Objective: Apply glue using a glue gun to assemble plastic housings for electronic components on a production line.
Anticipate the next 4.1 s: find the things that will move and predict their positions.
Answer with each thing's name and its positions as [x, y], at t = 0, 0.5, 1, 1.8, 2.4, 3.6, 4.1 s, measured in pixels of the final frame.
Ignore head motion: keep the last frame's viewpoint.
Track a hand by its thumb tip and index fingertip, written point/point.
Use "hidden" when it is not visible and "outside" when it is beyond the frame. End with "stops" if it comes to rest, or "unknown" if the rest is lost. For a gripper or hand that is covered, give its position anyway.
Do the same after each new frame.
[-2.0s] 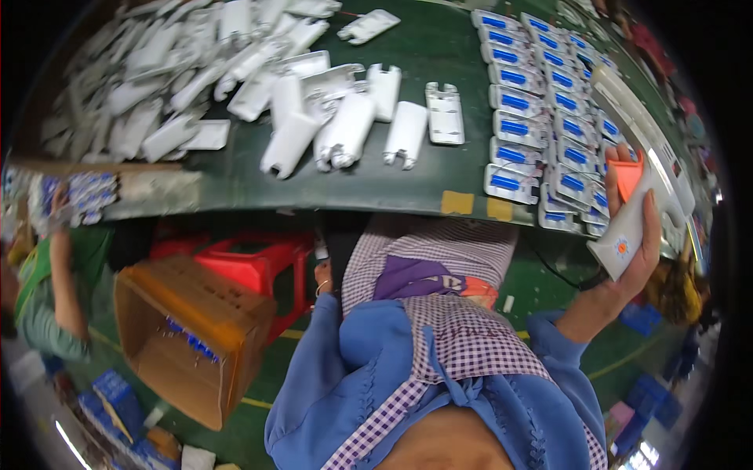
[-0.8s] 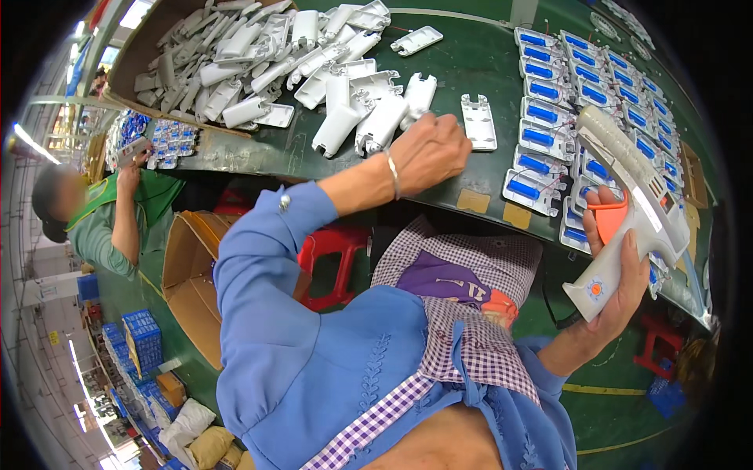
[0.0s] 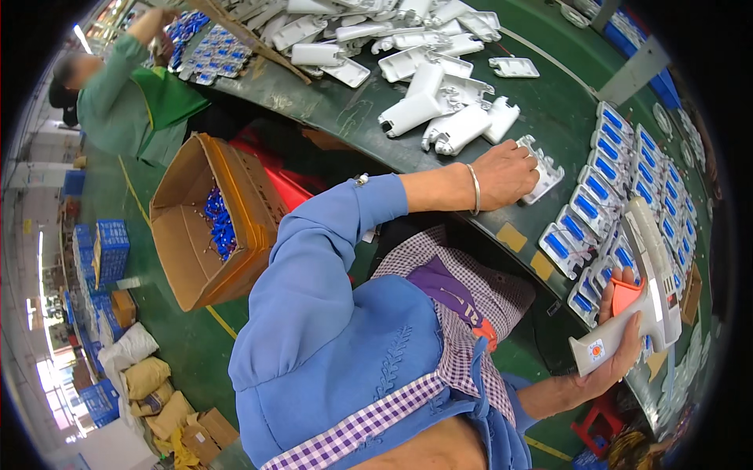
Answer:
white glue gun with orange trigger: [647, 288] [662, 266] [610, 318] [586, 325] [655, 243] [635, 186] [618, 156]
white plastic housing: [526, 164] [500, 175] stops
left hand: [524, 188]/[521, 181] [519, 171]/[525, 163] [343, 333]/[211, 162] unknown
right hand: [639, 311]/[638, 282] [645, 281]/[640, 250] [639, 272]/[637, 247] [615, 304]/[620, 292] [644, 262]/[635, 236] [628, 235]/[631, 232] [614, 172]/[623, 180]

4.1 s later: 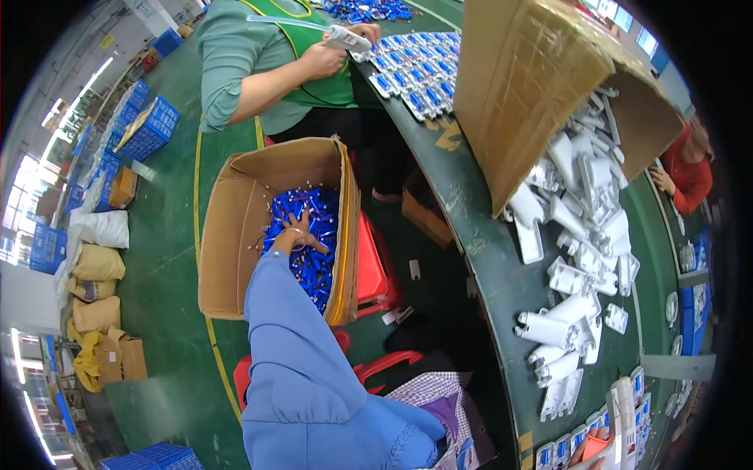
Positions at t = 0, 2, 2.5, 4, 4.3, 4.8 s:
white glue gun with orange trigger: [619, 432] [602, 466] outside outside stops
bunch of blue batteries: [304, 229] [295, 235] [253, 185] [604, 326] [607, 306] [607, 306]
blue battery with wire: hidden hidden hidden [598, 349] [584, 371] [556, 408]
left hand: [326, 253]/[303, 209] [307, 233]/[302, 229] [263, 181]/[251, 172] [617, 302]/[625, 296] [591, 358]/[600, 341] [551, 400]/[560, 398]
right hand: [609, 444]/[610, 443] outside/[583, 467] outside/[593, 453] outside outside outside

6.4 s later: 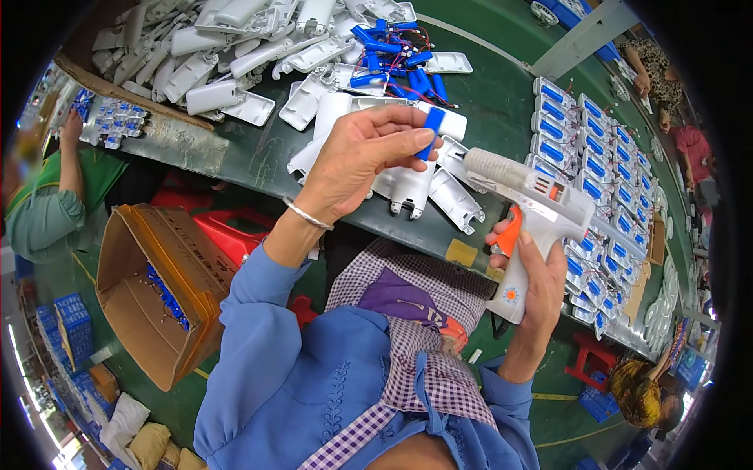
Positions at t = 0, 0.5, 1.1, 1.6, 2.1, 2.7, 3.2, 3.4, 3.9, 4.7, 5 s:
white glue gun with orange trigger: [535, 209] [539, 223] [546, 235] [548, 230] [544, 215] [544, 224] [554, 228] [553, 228] [540, 241] [539, 254] [532, 257]
blue battery with wire: [429, 133] [472, 134] [465, 159] [465, 163] stops
blue battery with wire: hidden hidden hidden hidden hidden hidden hidden [419, 63] [443, 53] [457, 117] [467, 130]
left hand: [425, 134]/[429, 124] [466, 134]/[466, 120] [454, 157]/[460, 150] [453, 159]/[455, 151] [452, 161]/[453, 151] [451, 158]/[451, 150] [433, 95]/[433, 85] [423, 90]/[419, 77] [437, 35]/[440, 33] [455, 113]/[458, 113] [463, 127]/[455, 125]
right hand: [524, 232]/[516, 212] [529, 244]/[523, 226] [541, 261]/[531, 238] [543, 258]/[532, 236] [536, 237]/[527, 218] [535, 248]/[528, 231] [547, 254]/[536, 229] [548, 257]/[537, 231] [535, 271]/[523, 244] [530, 287]/[521, 265] [521, 285]/[514, 267]

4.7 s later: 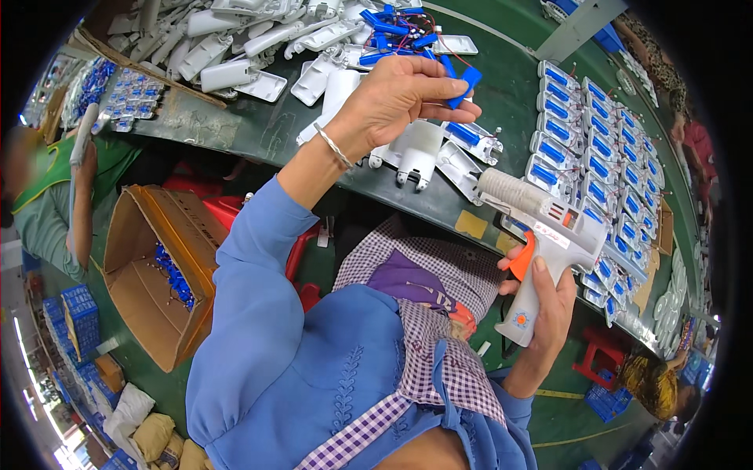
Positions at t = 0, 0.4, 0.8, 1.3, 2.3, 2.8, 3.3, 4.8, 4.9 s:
white glue gun with orange trigger: [549, 226] [543, 229] [547, 240] [545, 247] [547, 223] [546, 233] [552, 235] [632, 327] [632, 328]
white plastic housing: [473, 139] [473, 139] [473, 139] [473, 139] [473, 139] [473, 139] [473, 139] [620, 100] [620, 98]
white plastic housing: [461, 172] [461, 172] [461, 172] [461, 172] [461, 172] [461, 172] [461, 172] [604, 110] [603, 107]
blue battery with wire: [464, 134] [464, 134] [464, 134] [464, 134] [464, 134] [464, 134] [464, 134] [615, 94] [614, 92]
blue battery with wire: [464, 88] [473, 101] [478, 150] [461, 169] [463, 172] [464, 170] [463, 169] [594, 103] [594, 100]
left hand: [461, 83]/[465, 85] [469, 98]/[462, 97] [472, 149]/[475, 140] [452, 168]/[458, 161] [454, 166]/[460, 159] [455, 164]/[459, 157] [456, 162]/[453, 151] [591, 88]/[588, 82] [593, 86]/[590, 80]
right hand: [542, 258]/[532, 238] [533, 258]/[525, 241] [542, 270]/[530, 245] [542, 278]/[528, 251] [540, 252]/[531, 231] [536, 262]/[529, 243] [547, 269]/[536, 240] [624, 360]/[626, 324] [624, 361]/[626, 326]

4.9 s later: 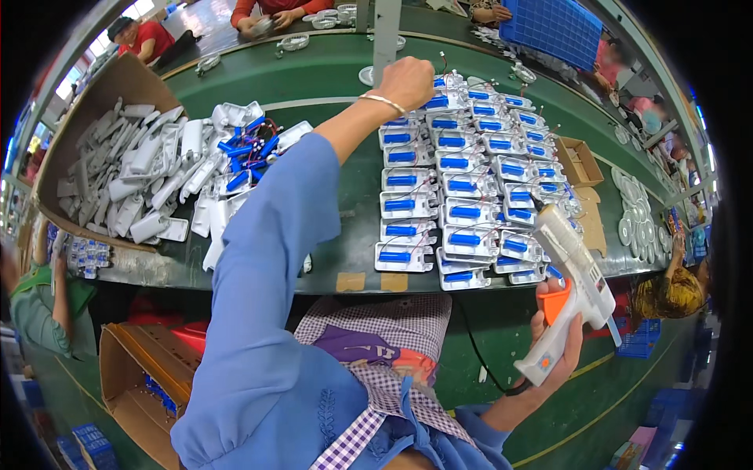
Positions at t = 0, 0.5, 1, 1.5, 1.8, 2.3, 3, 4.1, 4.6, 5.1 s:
white glue gun with orange trigger: [574, 280] [584, 289] [578, 286] [512, 238] [491, 233] [489, 241] [485, 244] [483, 248] [484, 251] [478, 249]
white plastic housing: [289, 254] [289, 254] [289, 254] [291, 242] [310, 239] [302, 221] [302, 221] [327, 206] [317, 203] [317, 203]
white plastic housing: [257, 236] [257, 236] [257, 236] [263, 242] [267, 245] [274, 250] [289, 261] [312, 251] stops
white plastic housing: hidden hidden [255, 241] [255, 241] [255, 241] [255, 241] [255, 241] [255, 241] [260, 221] [273, 236]
left hand: [427, 90]/[424, 86] [482, 79]/[480, 77] [488, 100]/[488, 96] [276, 252]/[301, 235] [304, 254]/[330, 235] [279, 245]/[290, 227] [286, 268]/[288, 252] [340, 231]/[320, 218] [323, 226]/[309, 218] [274, 231]/[291, 213]
right hand: [582, 316]/[569, 281] [585, 320]/[574, 291] [580, 319]/[569, 289] [524, 268]/[510, 242] [504, 269]/[489, 239] [501, 276]/[488, 245] [498, 276]/[484, 246] [495, 282]/[481, 253] stops

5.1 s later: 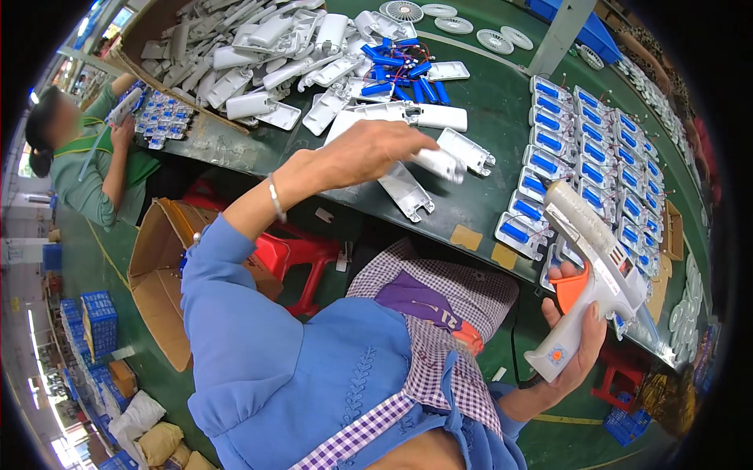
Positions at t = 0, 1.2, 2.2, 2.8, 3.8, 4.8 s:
white glue gun with orange trigger: [594, 266] [589, 266] [572, 238] [571, 237] [513, 195] [532, 210]
blue battery with wire: hidden [404, 67] [411, 176] [409, 179] [413, 145] [451, 156]
left hand: [403, 155]/[431, 146] [442, 96]/[432, 86] [410, 186]/[399, 173] [403, 188]/[394, 184] [410, 155]/[405, 143] [449, 158]/[446, 146]
right hand: [598, 301]/[590, 267] [591, 302]/[579, 265] [576, 269]/[566, 238] [571, 261]/[560, 235] [509, 218]/[501, 203] [526, 233]/[519, 220]

